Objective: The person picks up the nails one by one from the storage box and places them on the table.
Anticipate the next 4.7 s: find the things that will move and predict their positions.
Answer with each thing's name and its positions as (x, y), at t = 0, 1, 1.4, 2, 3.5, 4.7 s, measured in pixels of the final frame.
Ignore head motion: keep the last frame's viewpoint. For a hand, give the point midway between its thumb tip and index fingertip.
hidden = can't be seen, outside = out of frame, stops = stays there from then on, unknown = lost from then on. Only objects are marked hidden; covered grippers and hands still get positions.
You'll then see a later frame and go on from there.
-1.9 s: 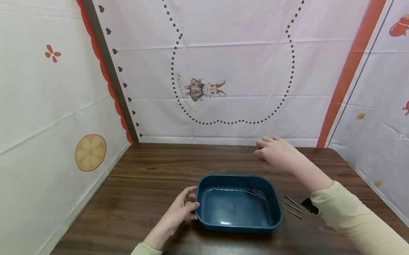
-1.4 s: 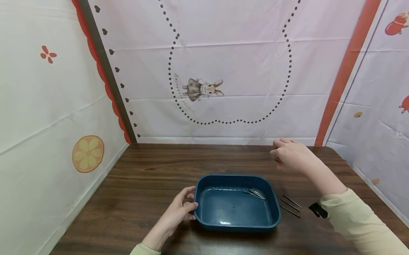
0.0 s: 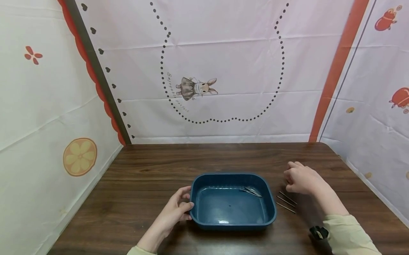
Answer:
thin metal nail: hidden hidden hidden (281, 187) (284, 190) (288, 195)
right hand: (289, 187) (289, 192) (288, 192) (286, 191) (287, 193) (281, 184)

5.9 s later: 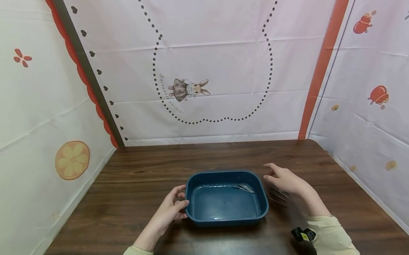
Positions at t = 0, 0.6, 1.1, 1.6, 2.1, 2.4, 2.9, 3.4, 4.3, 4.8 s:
left hand: (185, 195) (184, 194) (185, 194) (185, 194) (184, 193) (177, 190) (172, 186) (169, 183) (190, 162) (199, 162)
right hand: (261, 174) (258, 180) (258, 182) (257, 184) (259, 184) (261, 183) (261, 187) stops

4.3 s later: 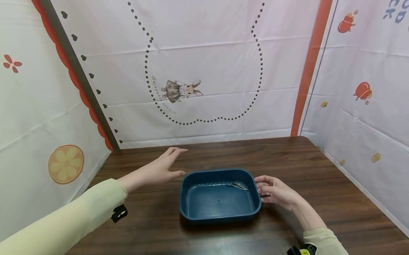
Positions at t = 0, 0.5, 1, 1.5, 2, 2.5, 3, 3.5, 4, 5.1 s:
left hand: (183, 162) (192, 161) (204, 164) (217, 166) (227, 169) (233, 176) (238, 178) (241, 182) (240, 188) (241, 192)

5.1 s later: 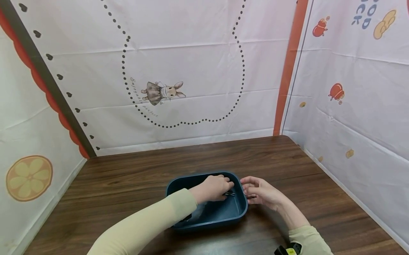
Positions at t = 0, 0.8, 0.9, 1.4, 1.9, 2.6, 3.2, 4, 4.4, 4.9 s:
thin metal nail: hidden hidden hidden hidden hidden hidden hidden hidden (190, 167) (171, 170)
left hand: (227, 194) (227, 195) (227, 195) (227, 195) (227, 196) (227, 198) (226, 188) (206, 171) (186, 169) (164, 174)

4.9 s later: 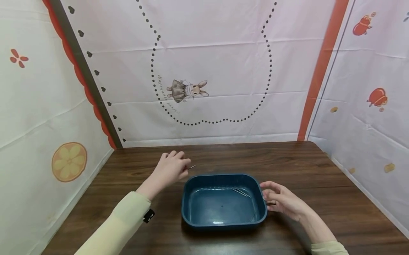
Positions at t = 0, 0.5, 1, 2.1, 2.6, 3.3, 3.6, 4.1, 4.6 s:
thin metal nail: (191, 167) (170, 176) (158, 183) (162, 193) (162, 195) (164, 205) (163, 209) stops
left hand: (185, 170) (164, 181) (150, 190) (154, 202) (154, 203) (157, 211) (154, 215) (152, 217) (153, 218)

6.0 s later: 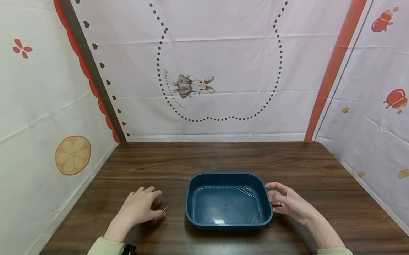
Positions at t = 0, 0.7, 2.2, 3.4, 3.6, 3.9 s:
left hand: (158, 211) (155, 188) (209, 165) (247, 188) (248, 191) (249, 196)

